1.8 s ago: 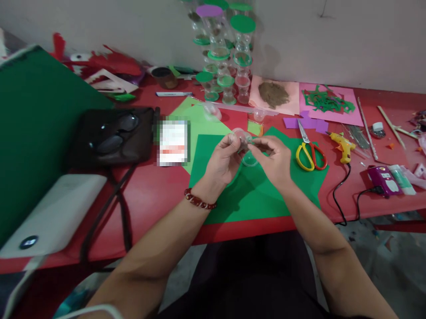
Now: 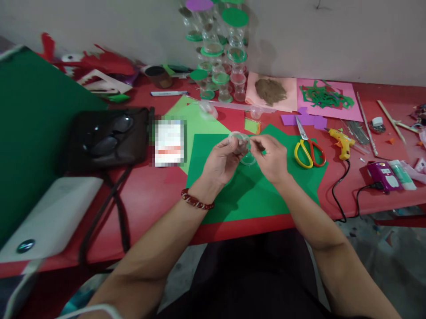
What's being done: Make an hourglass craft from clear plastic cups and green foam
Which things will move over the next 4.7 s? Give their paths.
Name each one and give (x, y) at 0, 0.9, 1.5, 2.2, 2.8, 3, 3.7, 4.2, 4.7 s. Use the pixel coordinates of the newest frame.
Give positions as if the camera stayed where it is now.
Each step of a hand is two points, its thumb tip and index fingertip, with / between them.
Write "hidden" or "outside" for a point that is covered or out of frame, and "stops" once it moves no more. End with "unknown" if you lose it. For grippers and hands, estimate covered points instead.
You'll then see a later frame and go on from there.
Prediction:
left hand: (239, 134)/(236, 144) (248, 143)/(241, 141) (235, 131)/(232, 143) (244, 139)/(237, 147) (242, 136)/(235, 144) (242, 137)/(237, 145) (242, 137)/(233, 147) (236, 129)/(231, 143) (230, 127)/(228, 138)
right hand: (252, 142)/(246, 143) (253, 141)/(247, 142) (248, 142)/(246, 140) (250, 144)/(246, 146) (249, 142)/(244, 144) (251, 143)/(247, 149) (248, 142)/(246, 150) (265, 134)/(261, 135) (282, 138)/(273, 140)

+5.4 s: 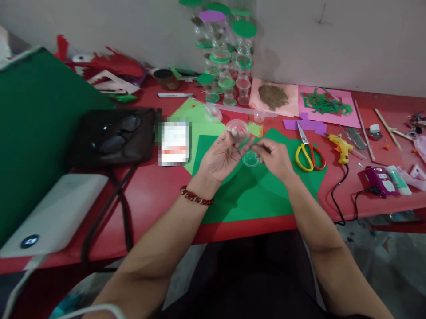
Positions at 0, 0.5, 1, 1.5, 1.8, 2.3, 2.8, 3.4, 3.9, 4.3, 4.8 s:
clear plastic cup: (237, 131) (215, 118) (232, 130) (250, 141) (240, 134) (231, 128) (235, 131) (234, 128) (235, 132) stops
yellow hot glue gun: (341, 146) (341, 146) (341, 146) (341, 146) (341, 146) (341, 146) (347, 143) (237, 122) (268, 138) stops
left hand: (232, 124)/(231, 135) (200, 118)/(207, 120) (227, 124)/(224, 131) (245, 135)/(244, 144) (235, 130)/(229, 141) (230, 124)/(226, 133) (230, 125)/(225, 131) (232, 128)/(225, 132) (230, 131)/(227, 135) (231, 133)/(229, 137) (232, 134)/(230, 137)
right hand: (247, 144)/(251, 152) (294, 125)/(296, 122) (270, 132)/(269, 133) (245, 150)/(248, 132) (264, 136)/(264, 142) (333, 137)/(331, 135) (342, 140)/(349, 141) (268, 136)/(267, 138) (265, 147)/(264, 157) stops

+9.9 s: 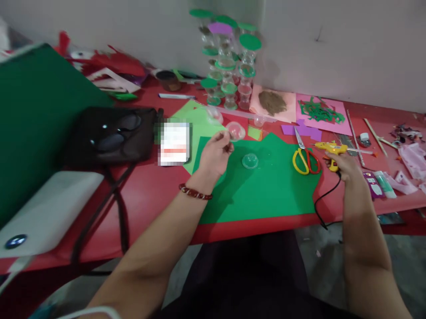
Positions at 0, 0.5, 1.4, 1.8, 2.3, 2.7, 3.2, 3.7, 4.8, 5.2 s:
clear plastic cup: (235, 132) (251, 141) (252, 151) stops
left hand: (232, 132)/(227, 137) (252, 149)/(246, 150) (248, 156)/(250, 155) (247, 157)/(250, 156) (248, 156)/(250, 156) (247, 156)/(248, 156) stops
right hand: (319, 152)/(328, 156) (264, 157)/(268, 133) (256, 159)/(254, 156) stops

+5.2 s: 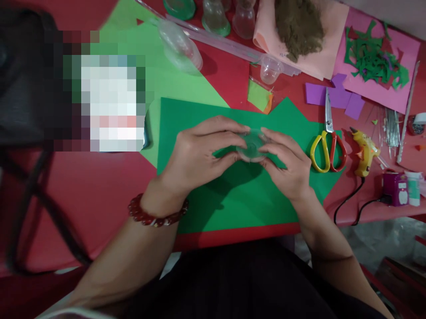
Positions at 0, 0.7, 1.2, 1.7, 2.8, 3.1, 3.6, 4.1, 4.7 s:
clear plastic cup: (252, 144) (252, 140) (256, 144) (256, 138) stops
left hand: (242, 147)/(248, 152) (249, 147)/(245, 140) (255, 151)/(257, 125) (253, 133)/(264, 118) (253, 134)/(263, 112) stops
right hand: (258, 156)/(253, 153) (252, 153)/(257, 149) (250, 167)/(257, 125) (249, 155)/(251, 123) stops

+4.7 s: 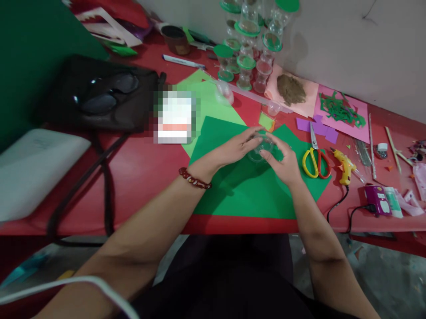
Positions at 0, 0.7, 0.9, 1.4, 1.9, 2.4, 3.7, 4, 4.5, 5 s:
left hand: (262, 139)/(267, 130) (261, 139)/(268, 129) (261, 139)/(267, 130) (261, 138)/(268, 130) (260, 139)/(267, 130) (262, 139)/(269, 130) (262, 139)/(267, 129) (262, 139)/(268, 129) (262, 139)/(266, 129) (261, 159)/(266, 133)

